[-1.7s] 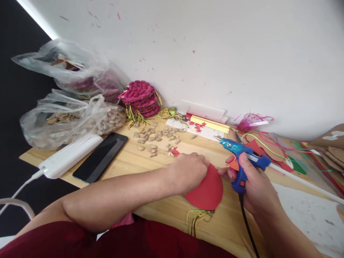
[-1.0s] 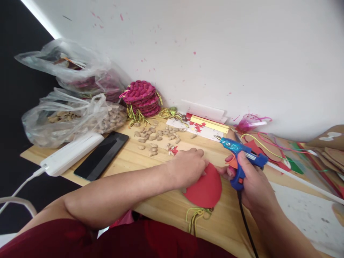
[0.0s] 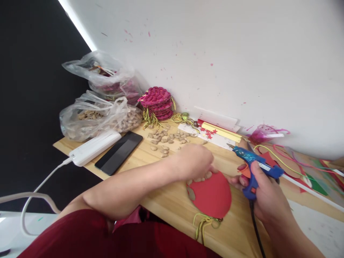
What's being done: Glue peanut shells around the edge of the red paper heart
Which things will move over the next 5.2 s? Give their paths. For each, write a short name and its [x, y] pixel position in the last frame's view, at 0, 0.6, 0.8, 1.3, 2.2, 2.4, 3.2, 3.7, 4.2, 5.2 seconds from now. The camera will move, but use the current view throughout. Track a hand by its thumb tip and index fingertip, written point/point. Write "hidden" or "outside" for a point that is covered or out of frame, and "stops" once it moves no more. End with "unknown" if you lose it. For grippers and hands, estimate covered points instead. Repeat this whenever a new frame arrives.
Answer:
blue hot glue gun: [256, 163] [255, 162] [258, 163] [266, 163] [263, 163] stops
left hand: [212, 166]/[204, 166] [158, 133]/[155, 137] [157, 132]/[152, 135] [222, 173]/[218, 176] [220, 167]/[222, 171] [223, 171]/[224, 176] [219, 169]/[217, 172] [221, 170]/[217, 172] [219, 166]/[217, 168] [221, 170]/[221, 175]
right hand: [251, 159]/[243, 168] [255, 159]/[243, 168] [256, 159]/[243, 169] [264, 156]/[250, 168] [260, 155]/[249, 168] stops

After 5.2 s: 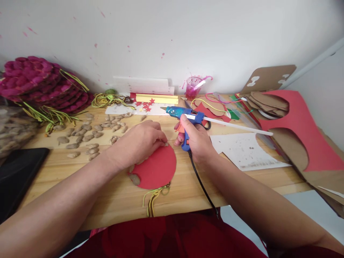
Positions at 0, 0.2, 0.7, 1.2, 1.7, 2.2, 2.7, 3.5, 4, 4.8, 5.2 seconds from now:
small peanut shell: [166, 144] [166, 144] [165, 144] [165, 143] [165, 143] [165, 143] [165, 143] [165, 143] [165, 143] [162, 139] [157, 130]
left hand: [162, 139]/[165, 144] [161, 140]/[165, 145] [161, 139]/[165, 145] [161, 140]/[164, 145] [160, 135]/[159, 139] [159, 130]/[164, 130] [158, 126]/[150, 134] [160, 132]/[155, 137] [158, 132]/[158, 135] [158, 136]/[161, 138] [153, 127]/[156, 127]

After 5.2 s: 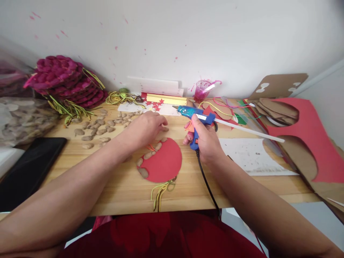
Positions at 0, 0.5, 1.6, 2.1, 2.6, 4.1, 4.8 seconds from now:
long peanut shell: hidden [120, 161] [127, 156] [126, 157] [127, 160] [151, 150] [170, 143]
left hand: [161, 125]/[164, 126] [134, 121]/[134, 127] [126, 150]/[126, 153] [127, 153]/[125, 155] [126, 155]/[133, 155] [147, 149]/[148, 150] [166, 141]/[168, 143]
right hand: [192, 110]/[187, 128] [191, 112]/[188, 126] [189, 113]/[187, 127] [189, 113]/[188, 126] [189, 113]/[187, 128] [186, 115]/[185, 130] [186, 115]/[184, 129]

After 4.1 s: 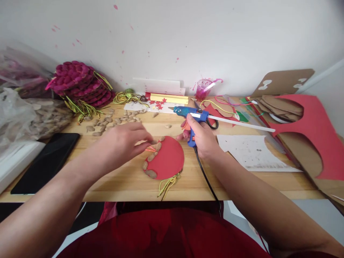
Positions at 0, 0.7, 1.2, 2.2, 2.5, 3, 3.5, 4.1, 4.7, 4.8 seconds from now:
blue hot glue gun: [192, 115] [193, 115] [193, 115] [193, 115] [193, 114] [201, 110] [197, 117] [195, 118] stops
long peanut shell: [153, 143] [171, 138] [171, 137] [172, 138] [169, 129] [163, 110] [158, 106] stops
left hand: [150, 143]/[152, 144] [168, 137]/[170, 139] [167, 132]/[169, 134] [163, 137]/[170, 142] [167, 137]/[169, 142] [166, 115]/[163, 116] [161, 111]/[157, 112] stops
right hand: [186, 111]/[185, 126] [186, 111]/[185, 125] [187, 112]/[185, 125] [186, 111]/[184, 126] [187, 111]/[184, 126] [197, 111]/[187, 121] [188, 122]/[184, 131] [186, 123]/[183, 134] stops

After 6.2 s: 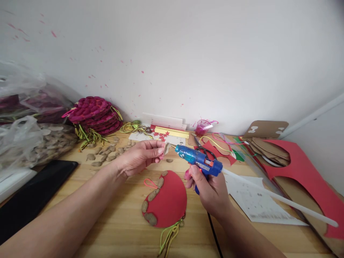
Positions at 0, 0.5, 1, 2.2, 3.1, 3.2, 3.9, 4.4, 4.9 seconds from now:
long peanut shell: [167, 148] [164, 143] [164, 143] [163, 143] [163, 143] [164, 143] [175, 172] stops
left hand: [166, 151]/[165, 149] [164, 147]/[161, 147] [163, 147]/[160, 146] [163, 147]/[162, 144] [163, 147]/[162, 145] [163, 147]/[162, 145] [170, 167]/[175, 171] [171, 173]/[174, 176] [170, 172]/[174, 175]
right hand: [191, 164]/[188, 176] [191, 167]/[187, 174] [187, 172]/[184, 180] [187, 171]/[186, 181] [187, 171]/[186, 181] [185, 172]/[186, 182] [189, 155]/[186, 166] [190, 157]/[185, 168] [188, 158]/[184, 169]

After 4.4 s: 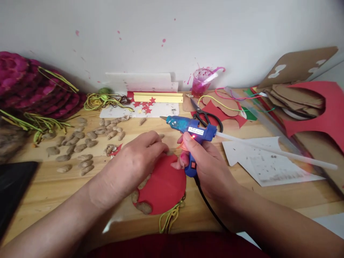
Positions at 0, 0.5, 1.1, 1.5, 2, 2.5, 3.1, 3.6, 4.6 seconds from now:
left hand: [162, 154]/[167, 156] [161, 153]/[168, 154] [161, 152]/[168, 153] [163, 150]/[167, 153] [162, 150]/[166, 153] [162, 150]/[166, 152] [162, 149]/[166, 153] [160, 150]/[165, 154] [156, 177]/[171, 157]

